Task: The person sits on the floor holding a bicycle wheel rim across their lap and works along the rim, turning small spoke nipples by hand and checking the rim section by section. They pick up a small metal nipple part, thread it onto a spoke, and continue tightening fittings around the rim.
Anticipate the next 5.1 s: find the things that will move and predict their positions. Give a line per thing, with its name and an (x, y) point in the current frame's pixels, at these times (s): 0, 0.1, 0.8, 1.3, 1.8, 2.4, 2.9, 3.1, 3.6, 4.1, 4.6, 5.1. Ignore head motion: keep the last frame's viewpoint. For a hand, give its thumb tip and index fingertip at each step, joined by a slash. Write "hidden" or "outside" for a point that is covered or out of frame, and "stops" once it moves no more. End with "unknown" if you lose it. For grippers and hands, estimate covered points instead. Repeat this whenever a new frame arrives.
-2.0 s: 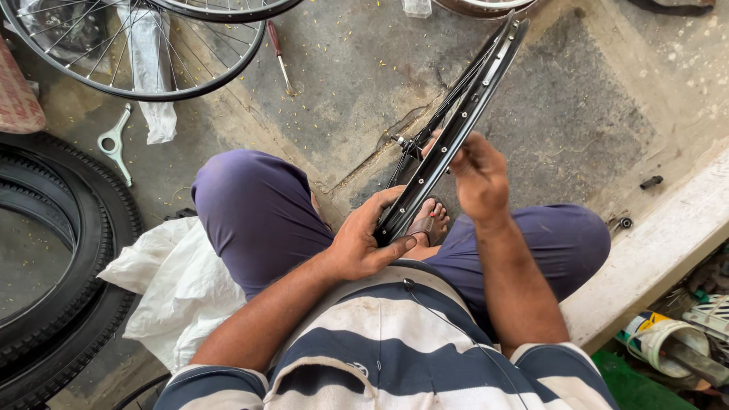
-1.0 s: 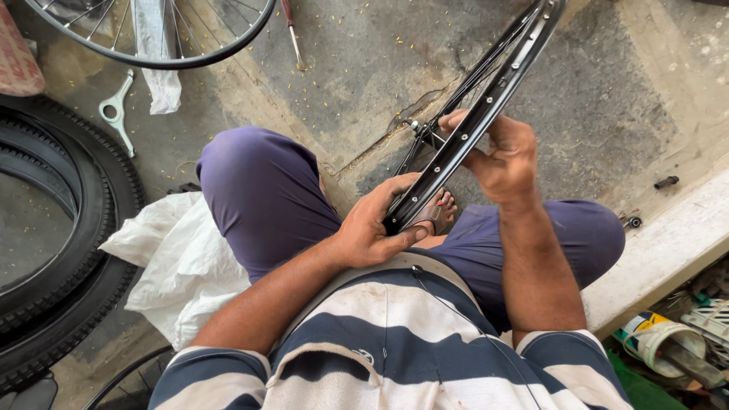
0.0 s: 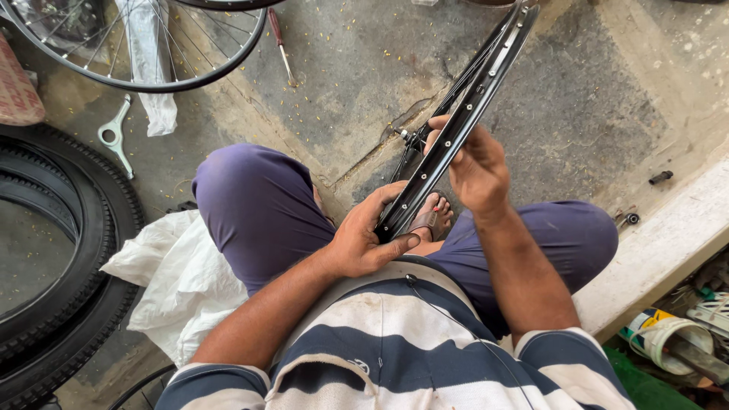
black spoked bicycle wheel: (453, 128) (453, 127) (454, 129) (441, 131) (432, 128) (435, 134) (434, 141) (438, 143) (442, 138) (445, 141) stops
small round metal spoke key: hidden hidden hidden (496, 122) (458, 139) (449, 142) (442, 144) (444, 147) (449, 155) stops
left hand: (415, 243)/(412, 187) (414, 243)/(413, 188) (415, 241)/(415, 188) (438, 194)/(431, 132) (395, 214)/(396, 154) (424, 208)/(397, 122) (419, 138)/(451, 131) (448, 129)/(472, 151) (431, 146)/(453, 137) (444, 139)/(468, 140) (429, 141)/(457, 144) (451, 144)/(464, 140)
right hand: (460, 150)/(443, 126) (450, 156)/(441, 127) (441, 148)/(455, 135) (512, 131)/(508, 119) (472, 153)/(473, 138) (436, 161)/(429, 126) (440, 160)/(446, 139) (448, 164)/(438, 129) (421, 148)/(453, 154) (440, 169)/(437, 129) (428, 155)/(458, 156) (450, 175)/(446, 136)

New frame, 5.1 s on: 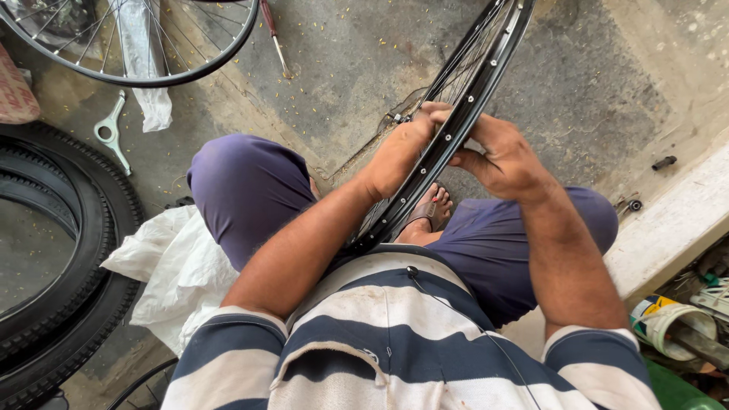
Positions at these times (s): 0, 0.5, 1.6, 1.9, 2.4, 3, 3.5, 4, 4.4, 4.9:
black spoked bicycle wheel: (444, 128) (441, 126) (424, 113) (433, 108) stops
left hand: (446, 127)/(460, 125) (411, 114)/(446, 130) (409, 190)/(392, 97) (413, 188)/(391, 96) (418, 189)/(395, 99) (418, 188)/(388, 98) (423, 188)/(389, 99) stops
right hand: (447, 160)/(442, 121) (410, 138)/(447, 142) (448, 113)/(428, 102) (439, 121)/(421, 96) (415, 126)/(437, 120) (438, 124)/(423, 97) (421, 126)/(438, 118) (424, 126)/(435, 107) (440, 123)/(432, 110) (429, 131)/(420, 106)

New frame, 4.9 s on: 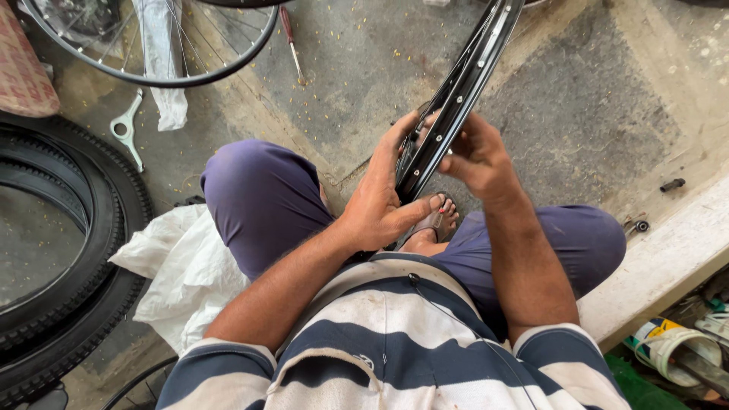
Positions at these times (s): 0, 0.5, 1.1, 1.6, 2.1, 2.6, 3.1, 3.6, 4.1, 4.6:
left hand: (436, 203)/(408, 115) (450, 155)/(440, 62) (409, 216)/(405, 151) (418, 212)/(398, 146) (422, 217)/(399, 149) stops
right hand: (441, 146)/(433, 121) (453, 114)/(441, 102) (453, 134)/(436, 127) (414, 139)/(449, 128) (453, 143)/(433, 124) (423, 145)/(451, 151) (444, 156)/(436, 132) (440, 149)/(447, 138) (440, 164)/(438, 135) (429, 149)/(449, 140)

